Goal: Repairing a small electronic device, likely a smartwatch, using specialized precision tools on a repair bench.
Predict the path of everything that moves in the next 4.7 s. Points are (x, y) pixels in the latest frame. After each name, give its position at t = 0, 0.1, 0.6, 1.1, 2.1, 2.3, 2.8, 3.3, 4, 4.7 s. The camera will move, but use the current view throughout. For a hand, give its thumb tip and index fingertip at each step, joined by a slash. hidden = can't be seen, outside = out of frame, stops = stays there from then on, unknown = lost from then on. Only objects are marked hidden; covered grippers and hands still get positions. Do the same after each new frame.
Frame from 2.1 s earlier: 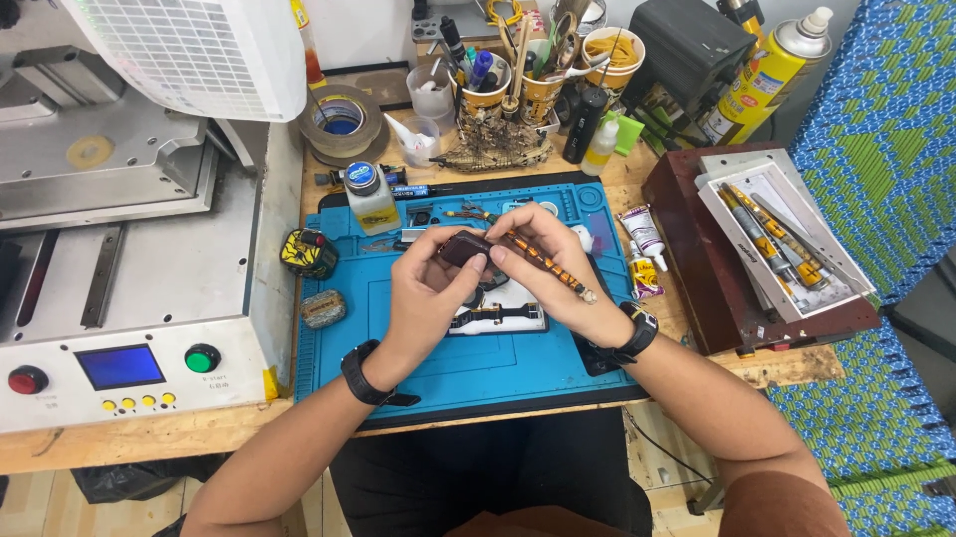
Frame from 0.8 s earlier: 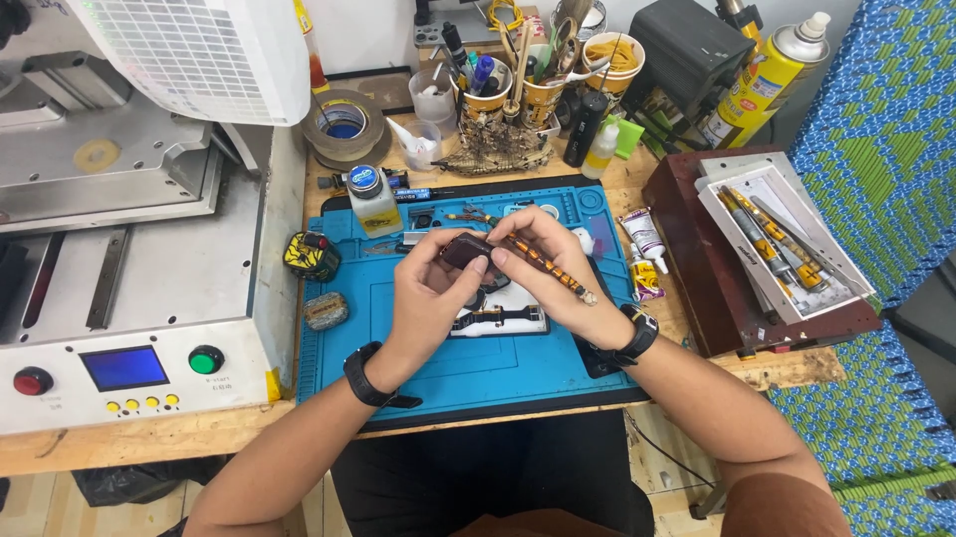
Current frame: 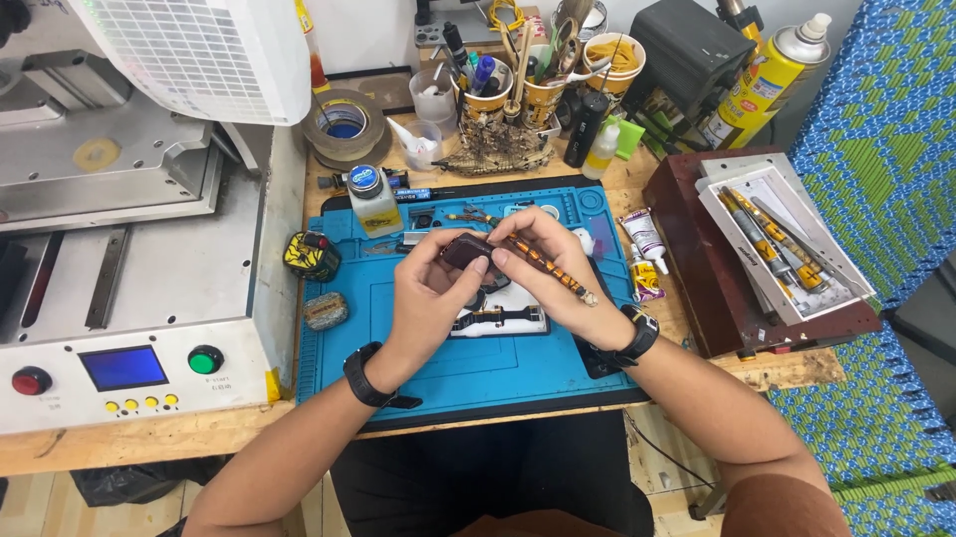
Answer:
orange and black patterned precision knife: (547, 265) (546, 265) (545, 264) (543, 268) (545, 267) (546, 269) (547, 271) (547, 268) (550, 266) (647, 269)
right hand: (500, 249)/(498, 235) (501, 250)/(498, 235) (499, 250)/(497, 237) (497, 251)/(494, 238) (497, 254)/(494, 237) (496, 254)/(493, 238) (497, 256)/(493, 239) (499, 256)/(494, 239) (500, 252)/(495, 236) (600, 231)/(591, 217)

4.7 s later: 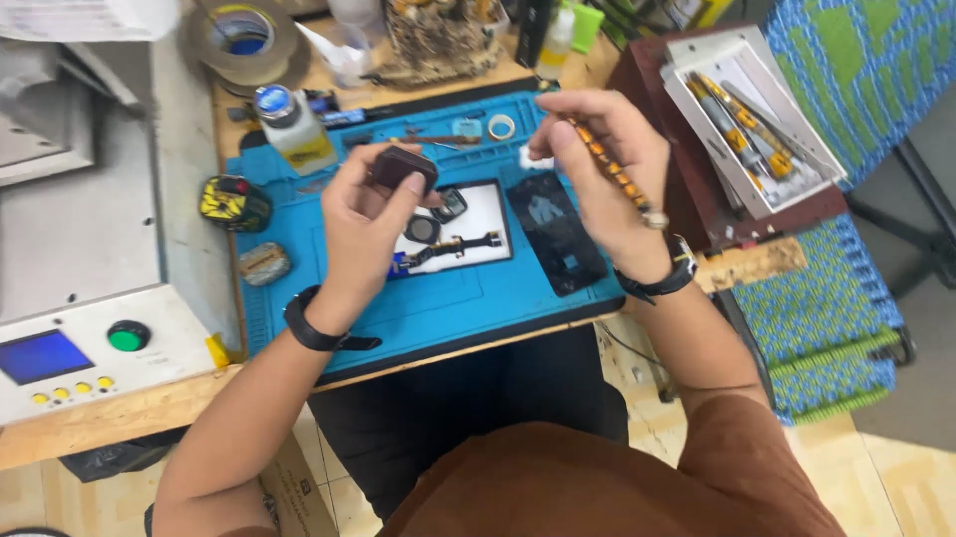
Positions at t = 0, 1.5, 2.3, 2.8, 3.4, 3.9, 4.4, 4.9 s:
small dark smartwatch body: (403, 169) (423, 204) (410, 197) (411, 197) (412, 197) (413, 199) (408, 196) (420, 198)
orange and black patterned precision knife: (609, 167) (667, 201) (563, 173) (565, 179) (569, 188) (570, 187) (566, 178) (520, 197)
left hand: (419, 178)/(416, 157) (435, 217)/(437, 182) (431, 215)/(425, 177) (433, 215)/(426, 176) (432, 216)/(428, 177) (434, 216)/(427, 179) (430, 211)/(423, 174) (437, 209)/(427, 170)
right hand: (554, 126)/(542, 110) (599, 193)/(598, 179) (510, 187)/(493, 178) (505, 194)/(490, 185) (508, 200)/(497, 192) (510, 198)/(498, 191) (532, 168)/(509, 151) (467, 201)/(473, 169)

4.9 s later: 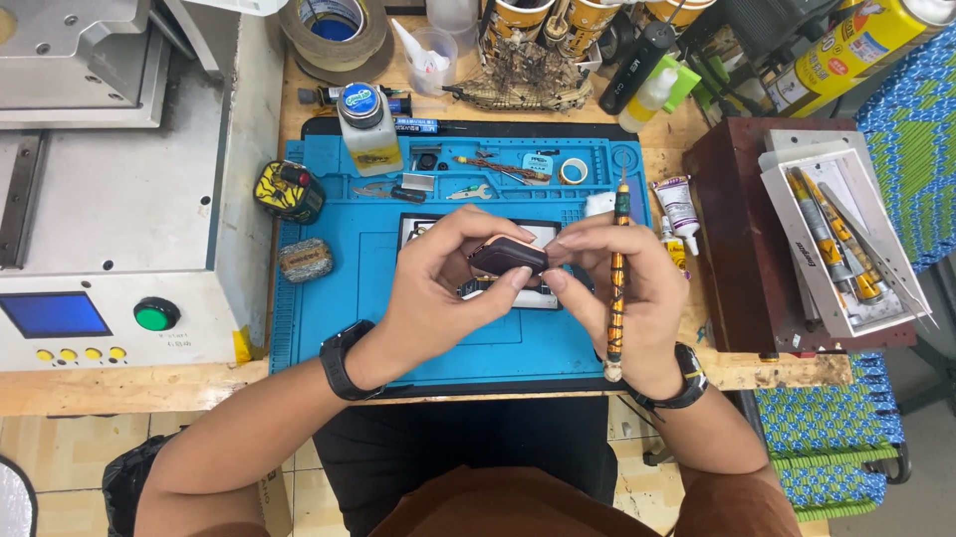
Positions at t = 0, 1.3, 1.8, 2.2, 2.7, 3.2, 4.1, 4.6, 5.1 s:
orange and black patterned precision knife: (617, 283) (608, 281) (608, 277) (603, 280) (597, 280) (595, 280) (605, 273) stops
left hand: (524, 274)/(524, 233) (526, 274)/(528, 247) (517, 260)/(516, 233) (516, 257)/(515, 232) (516, 256)/(515, 232) (516, 255)/(513, 231) (520, 256)/(519, 231) stops
right hand: (555, 272)/(571, 241) (544, 265)/(554, 240) (547, 261)/(556, 238) (544, 264)/(554, 240) (539, 269)/(547, 244) (537, 268)/(546, 240) (548, 256)/(550, 229) stops

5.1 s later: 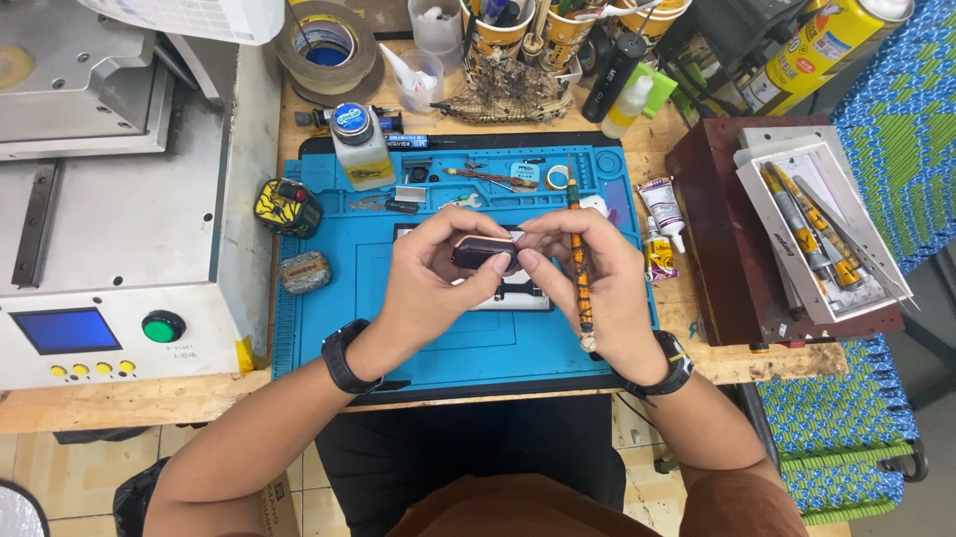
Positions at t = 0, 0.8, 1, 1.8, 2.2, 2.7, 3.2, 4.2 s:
small dark smartwatch body: (485, 254) (485, 254) (480, 248) (476, 233) (461, 217) (465, 223) (470, 232) (472, 235)
orange and black patterned precision knife: (580, 264) (579, 265) (598, 255) (591, 258) (558, 245) (555, 255) (564, 248) (574, 254)
left hand: (506, 259)/(505, 234) (504, 256)/(503, 233) (500, 251)/(502, 229) (494, 233)/(499, 216) (478, 214)/(483, 197) (482, 217)/(483, 199) (491, 231)/(494, 211) (492, 238)/(496, 217)
right hand: (523, 252)/(526, 225) (524, 252)/(526, 227) (553, 231)/(550, 202) (547, 226)/(532, 194) (491, 248)/(493, 185) (500, 256)/(498, 201) (507, 245)/(503, 202) (522, 242)/(512, 208)

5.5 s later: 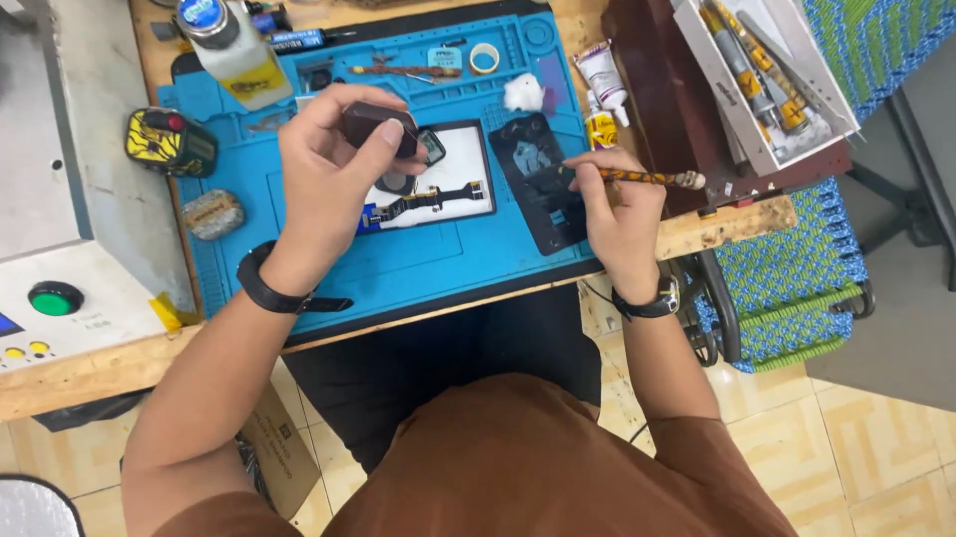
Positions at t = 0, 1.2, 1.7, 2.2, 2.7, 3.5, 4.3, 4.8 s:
small dark smartwatch body: (379, 130) (376, 148) (363, 151) (359, 148) (361, 149) (383, 148) stops
orange and black patterned precision knife: (630, 176) (659, 73) (563, 128) (544, 137) (544, 141) (516, 134) (505, 155) (500, 155)
left hand: (397, 124)/(402, 109) (398, 148)/(404, 118) (387, 157)/(388, 130) (388, 154)/(383, 124) (390, 155)/(383, 122) (394, 150)/(385, 117) (409, 159)/(396, 126) (406, 154)/(395, 124)
right hand: (587, 160)/(569, 164) (568, 76)/(552, 74) (481, 156)/(460, 149) (471, 154)/(453, 149) (463, 155)/(449, 148) (461, 122)/(450, 110) (427, 150)/(442, 125) (427, 147)/(440, 125)

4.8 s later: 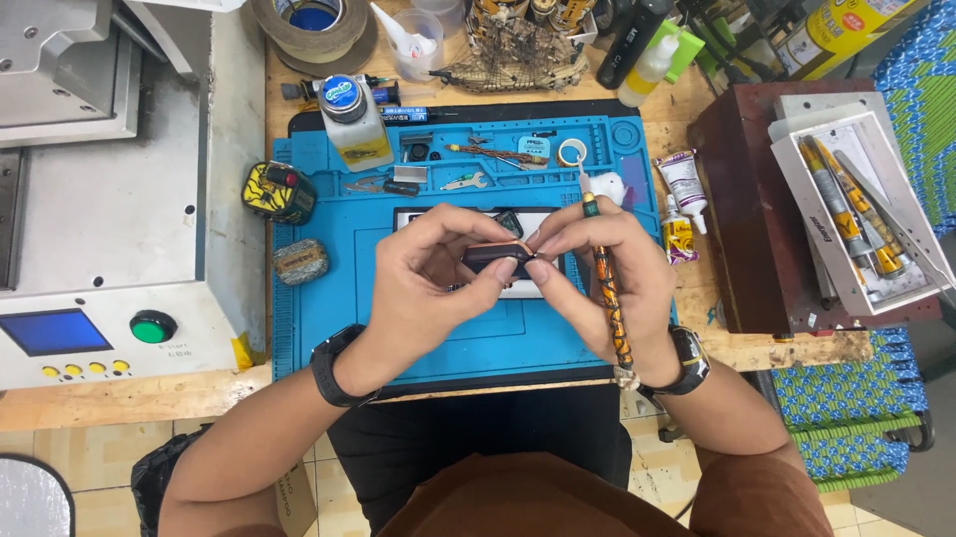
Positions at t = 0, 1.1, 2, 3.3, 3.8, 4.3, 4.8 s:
orange and black patterned precision knife: (606, 285) (592, 284) (594, 264) stops
left hand: (512, 265)/(506, 237) (509, 262)/(504, 232) (453, 232)/(507, 218) (490, 238)/(512, 209) stops
right hand: (534, 264)/(552, 248) (527, 251)/(539, 234) (532, 228)/(543, 214) (533, 222)/(542, 206) stops

